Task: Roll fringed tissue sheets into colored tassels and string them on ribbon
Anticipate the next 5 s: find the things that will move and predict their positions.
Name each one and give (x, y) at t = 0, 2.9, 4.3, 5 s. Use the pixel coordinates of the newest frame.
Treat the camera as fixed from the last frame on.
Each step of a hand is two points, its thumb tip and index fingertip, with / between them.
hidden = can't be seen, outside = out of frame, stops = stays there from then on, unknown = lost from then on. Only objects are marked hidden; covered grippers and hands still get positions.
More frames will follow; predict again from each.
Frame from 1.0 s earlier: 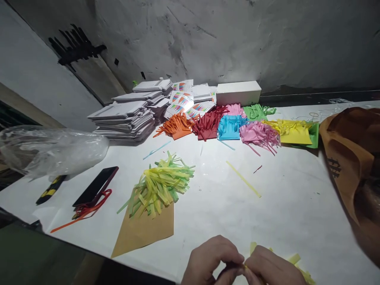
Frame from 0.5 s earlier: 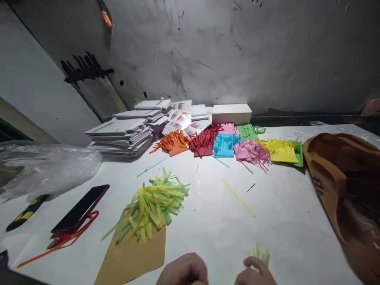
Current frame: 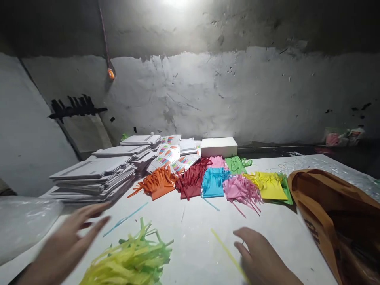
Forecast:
pink fringed tissue sheet: hidden (262, 233) outside outside
left hand: (109, 211)/(110, 205) (272, 239)/(266, 202) outside outside

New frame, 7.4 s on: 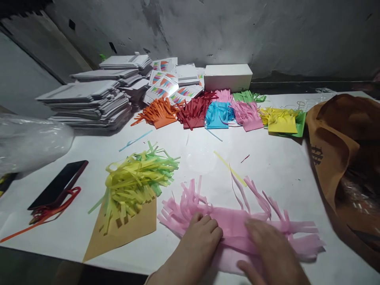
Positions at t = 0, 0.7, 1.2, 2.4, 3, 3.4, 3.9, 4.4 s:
pink fringed tissue sheet: (234, 224) (231, 221) (232, 220) (231, 224) (226, 227) (231, 226) (226, 226) (226, 226)
left hand: (215, 239)/(218, 243) (212, 211)/(213, 218) (222, 231)/(222, 235) (212, 215)/(214, 217) (221, 225)/(220, 231) (214, 221)/(216, 225) (219, 227)/(221, 229) (215, 224)/(219, 229)
right hand: (257, 250)/(254, 225) (245, 216)/(248, 227) (247, 238)/(234, 230) (247, 218)/(247, 223) (241, 230)/(233, 235) (252, 222)/(249, 227) (233, 228)/(230, 236) (240, 227)/(234, 232)

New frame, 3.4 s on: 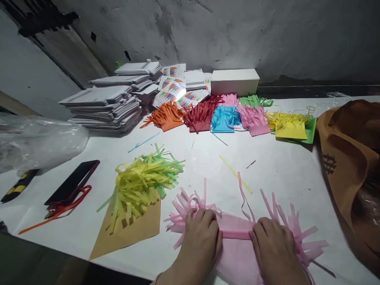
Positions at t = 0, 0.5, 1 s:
left hand: (217, 228)/(220, 233) (223, 234)/(224, 237) (219, 231)/(222, 237)
right hand: (258, 232)/(254, 237) (237, 237)/(234, 245) (244, 237)/(238, 241)

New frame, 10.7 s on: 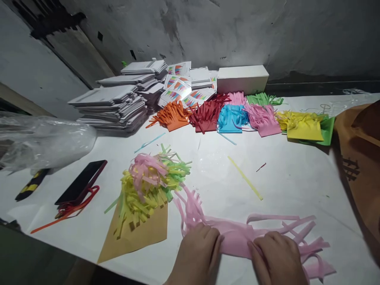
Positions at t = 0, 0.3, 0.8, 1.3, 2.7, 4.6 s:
pink fringed tissue sheet: (235, 238) (237, 236) (234, 235) (232, 252) (229, 257) (234, 256)
left hand: (217, 236)/(218, 246) (216, 223)/(215, 234) (215, 228)/(222, 222) (218, 255)/(221, 260) (217, 257)/(220, 262) (217, 247)/(220, 252)

